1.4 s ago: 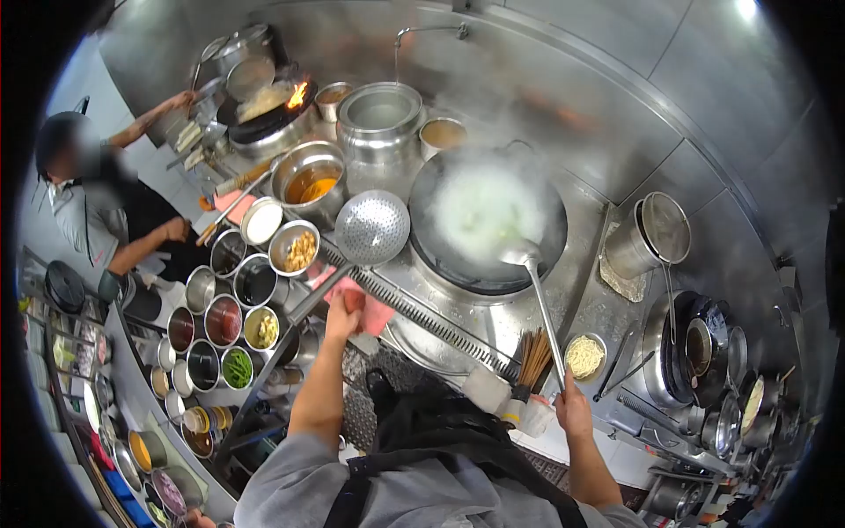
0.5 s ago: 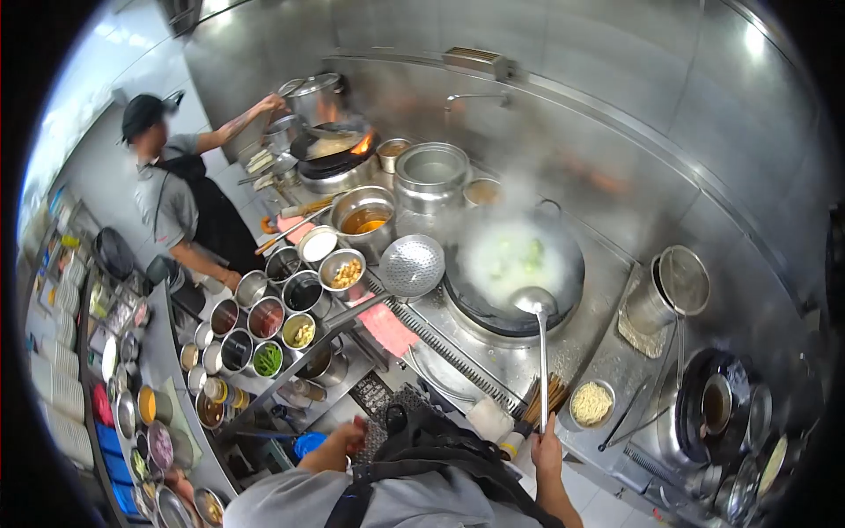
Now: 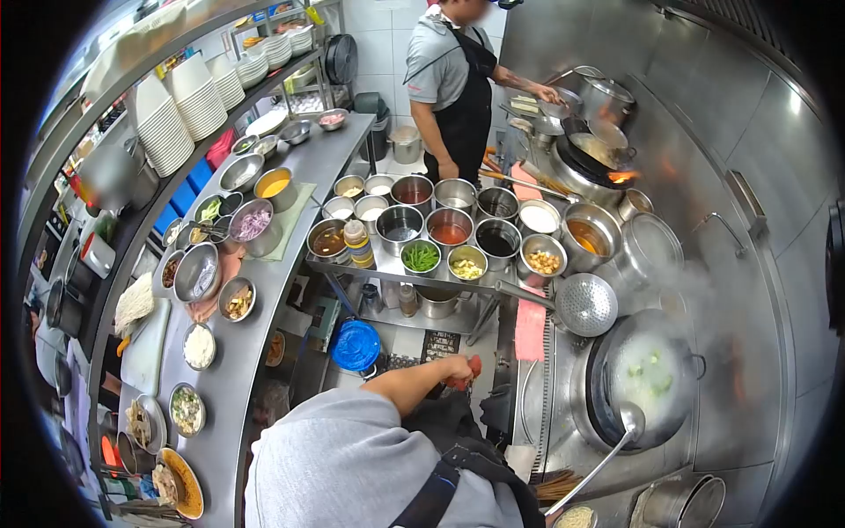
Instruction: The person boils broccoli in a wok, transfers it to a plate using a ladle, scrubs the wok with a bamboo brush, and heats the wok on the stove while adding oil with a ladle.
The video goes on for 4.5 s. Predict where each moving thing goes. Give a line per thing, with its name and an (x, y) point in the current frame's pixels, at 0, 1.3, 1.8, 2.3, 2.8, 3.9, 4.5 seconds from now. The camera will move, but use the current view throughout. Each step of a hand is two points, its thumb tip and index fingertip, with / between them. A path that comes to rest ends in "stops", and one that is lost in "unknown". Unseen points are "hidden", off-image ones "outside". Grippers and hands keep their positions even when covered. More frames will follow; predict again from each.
black wok: (647, 380) (648, 372) (632, 363) (603, 326) (642, 334) (651, 370) (651, 371)
long steel ladle with wooden grip: (605, 459) (599, 430) (605, 461) (636, 397) (683, 328) (622, 242) (639, 269)
small dark red cloth: (465, 372) (604, 348) (564, 345) (549, 322) (583, 347) (580, 354) (541, 323)
left hand: (464, 380)/(462, 379) (613, 351)/(614, 350) (573, 342)/(579, 339) (556, 316)/(561, 320) (588, 332)/(599, 351) (587, 352)/(577, 356) (539, 326)/(539, 311)
right hand: (535, 503)/(567, 497) (519, 486)/(544, 483) (487, 520)/(524, 519) (546, 504)/(590, 485) (650, 458)/(683, 418) (619, 300)/(629, 289) (618, 317)/(627, 314)

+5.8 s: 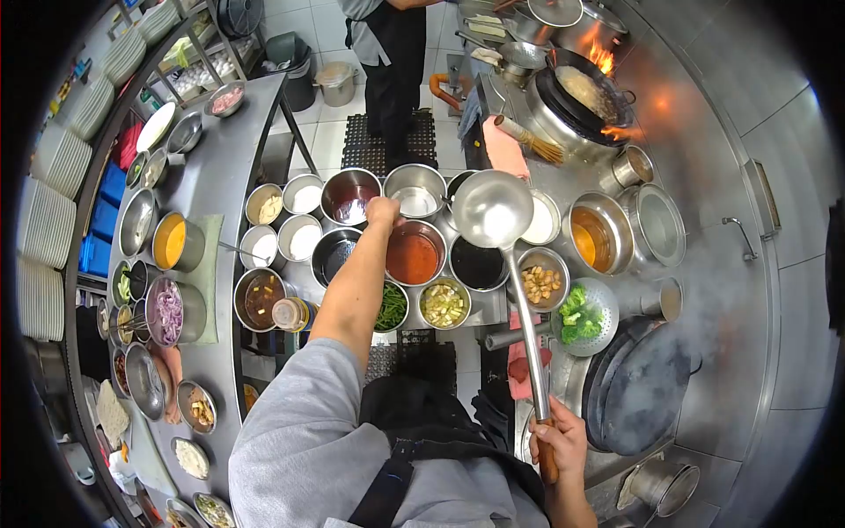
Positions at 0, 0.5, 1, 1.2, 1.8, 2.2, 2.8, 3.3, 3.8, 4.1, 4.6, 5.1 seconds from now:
long steel ladle with wooden grip: (519, 297) (493, 326) (466, 311) (469, 312) (510, 340) (631, 411) (686, 386) (708, 257) (693, 376) (667, 432) (630, 472) (614, 484)
perforated steel skimmer: (584, 317) (584, 317) (584, 317) (584, 317) (584, 317) (584, 317) (584, 317) (584, 317) (584, 317) (584, 320) (613, 365) (658, 361)
small steel pot of clear liquid: (415, 193) (417, 178) (413, 184) (418, 187) (415, 167) (409, 185) (415, 194) stops
left hand: (391, 205)/(394, 211) (393, 192)/(390, 198) (381, 202)/(377, 205) (385, 207)/(381, 210) (392, 186)/(395, 186) (384, 201)/(384, 201) (386, 225)/(386, 217) (391, 287)/(392, 279) (491, 323)/(485, 315) (532, 346)/(530, 348) (554, 451)/(557, 438) (607, 425)/(616, 402)
right hand: (540, 431)/(543, 394) (518, 436)/(514, 406) (501, 397)/(485, 378) (502, 400)/(487, 381) (544, 456)/(529, 426) (607, 505)/(601, 484) (639, 426)/(655, 417) (704, 262)/(701, 263) (675, 411)/(673, 403) (622, 477)/(638, 467) (571, 515)/(593, 508) outside/(583, 524)

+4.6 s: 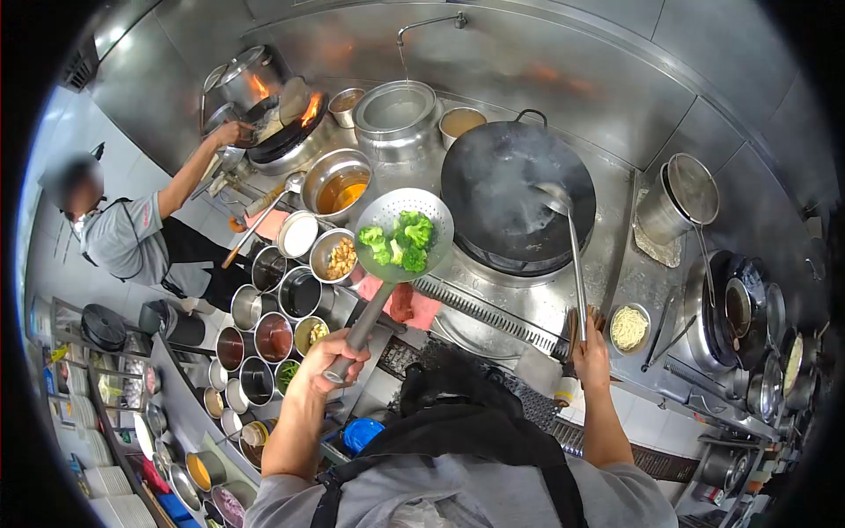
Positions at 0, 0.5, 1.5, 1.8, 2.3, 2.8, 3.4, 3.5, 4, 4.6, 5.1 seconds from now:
long steel ladle with wooden grip: (576, 253) (585, 277) (491, 207) (312, 237) (309, 240) (302, 255) (299, 256) (305, 251) (302, 255) (304, 248) (307, 254)
perforated steel skimmer: (403, 235) (468, 172) (406, 227) stops
left hand: (354, 351)/(366, 338) (434, 274)/(423, 252) (346, 311)/(349, 308) (287, 284)/(294, 285) (291, 258)/(292, 260) (292, 257)/(292, 257) (292, 257)/(289, 258) (293, 257)/(290, 259) (291, 256)/(290, 258) (292, 271)/(294, 269) (397, 314)/(395, 296)
right hand: (582, 346)/(591, 317) (609, 364)/(615, 335) (515, 311)/(521, 281) (370, 299)/(356, 268) (359, 273)/(339, 247) (338, 297)/(325, 268) (332, 296)/(320, 267) (334, 299)/(332, 269) (336, 300)/(327, 269) (336, 294)/(328, 263) (331, 295)/(330, 268)

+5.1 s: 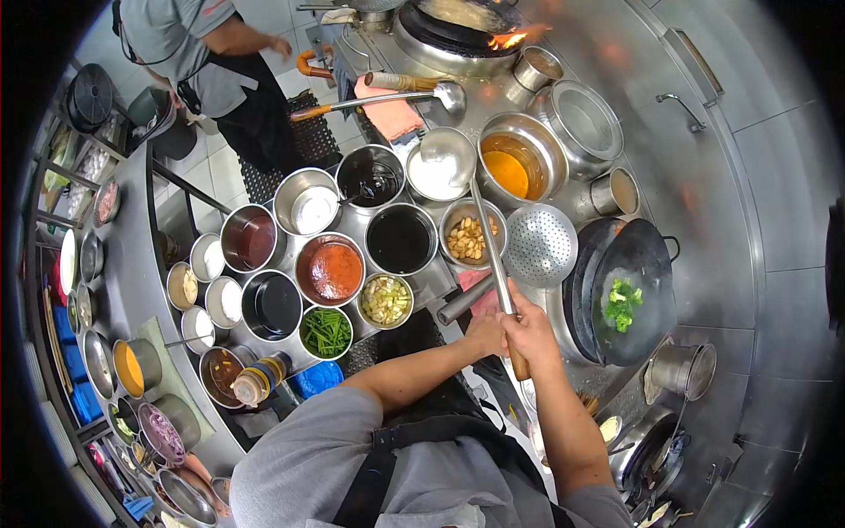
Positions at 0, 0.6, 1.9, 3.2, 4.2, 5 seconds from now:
black wok: (634, 292) (634, 292) (638, 325) (637, 326) (638, 333) (618, 351)
long steel ladle with wooden grip: (488, 240) (507, 245) (652, 423) (631, 400) (627, 421) (631, 445)
small dark red cloth: (498, 322) (501, 320) (615, 377) (612, 372) (641, 391) (603, 439)
left hand: (510, 348)/(511, 323) (508, 335)/(505, 321) (603, 364)/(606, 360) (595, 352)/(597, 349) (612, 353)/(614, 352) (578, 378)/(585, 369)
right hand: (500, 318)/(509, 280) (523, 332)/(525, 293) (629, 473)/(631, 454) (604, 455)/(620, 437) (598, 487)/(615, 467) (568, 501)/(588, 490)

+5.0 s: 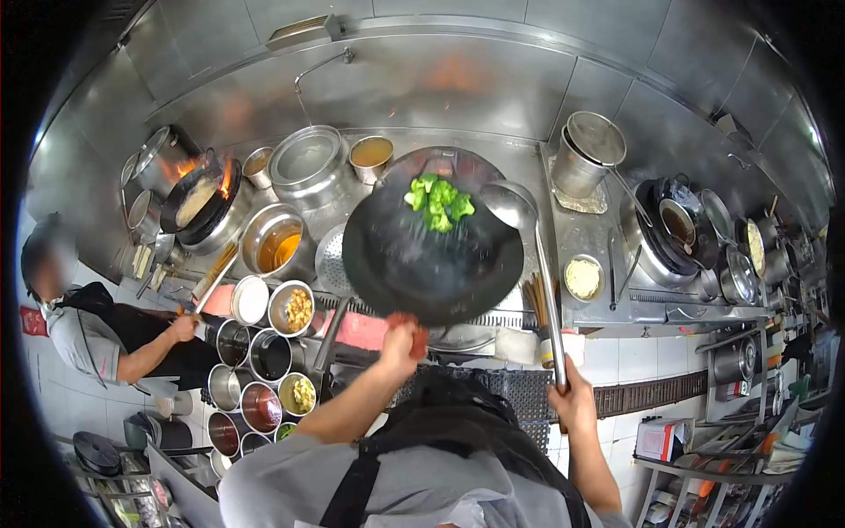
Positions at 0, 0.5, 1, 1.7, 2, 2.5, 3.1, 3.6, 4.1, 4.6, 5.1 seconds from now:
black wok: (433, 248) (437, 252) (435, 214) (442, 246) (423, 227) (438, 208) (438, 195) stops
long steel ladle with wooden grip: (544, 280) (549, 277) (562, 229) (475, 280) (515, 281) (486, 257) (451, 266) (344, 462) outside outside (230, 385)
small dark red cloth: (409, 334) (410, 337) (403, 287) (398, 311) (389, 308) (398, 272) (365, 319) (370, 329) stops
left hand: (414, 305)/(411, 294) (417, 310)/(414, 296) (414, 285)/(409, 273) (400, 308)/(399, 299) (396, 311)/(387, 295) (400, 263)/(399, 258) (372, 328)/(359, 321) (424, 442)/(409, 440) outside outside (433, 509)/(427, 509)
right hand: (555, 387)/(566, 356) (558, 385)/(567, 354) (568, 346)/(583, 306) (520, 337)/(508, 322) (557, 348)/(545, 323) (528, 304)/(515, 290) (540, 320)/(521, 301) (447, 445)/(418, 429) outside outside (306, 408)/(286, 395)

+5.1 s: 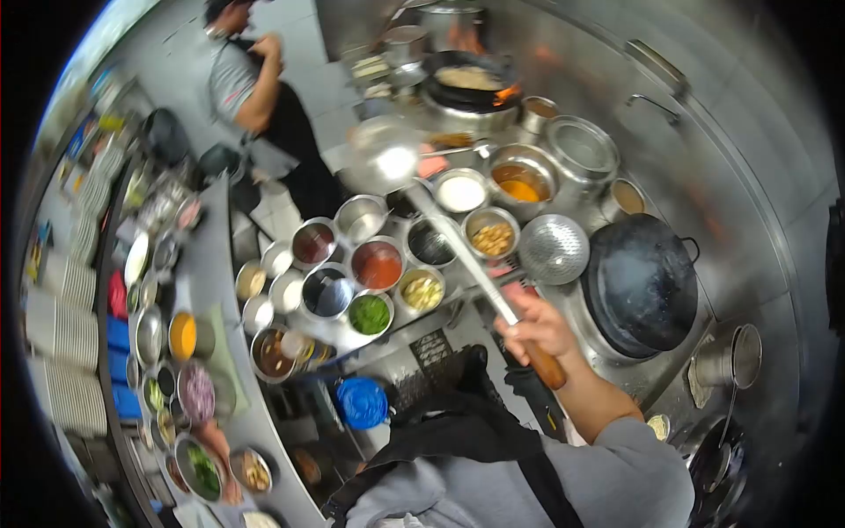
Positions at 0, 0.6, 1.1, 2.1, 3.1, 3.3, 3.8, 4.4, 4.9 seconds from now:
long steel ladle with wooden grip: (452, 238) (605, 172) (658, 223) (612, 175) (648, 297) (648, 296) (666, 273) (614, 256) (629, 263)
bamboo wok brush: hidden hidden hidden hidden (649, 418) (631, 422) (678, 299) (681, 292) (685, 295)
left hand: (380, 463)/(373, 457) (391, 392)/(379, 385) (383, 371)/(379, 368) (374, 392)/(368, 385) (613, 331)/(617, 320) (608, 328)/(617, 312) (643, 259)/(640, 257) (569, 255)/(563, 260) (584, 281)/(582, 287)
right hand: (505, 328)/(487, 298) (601, 173)/(603, 174) (666, 250)/(660, 248) (614, 168)/(613, 171) (622, 428)/(638, 424) (597, 449)/(617, 444) (684, 329)/(685, 319) (683, 327)/(691, 317) (684, 328)/(694, 317)

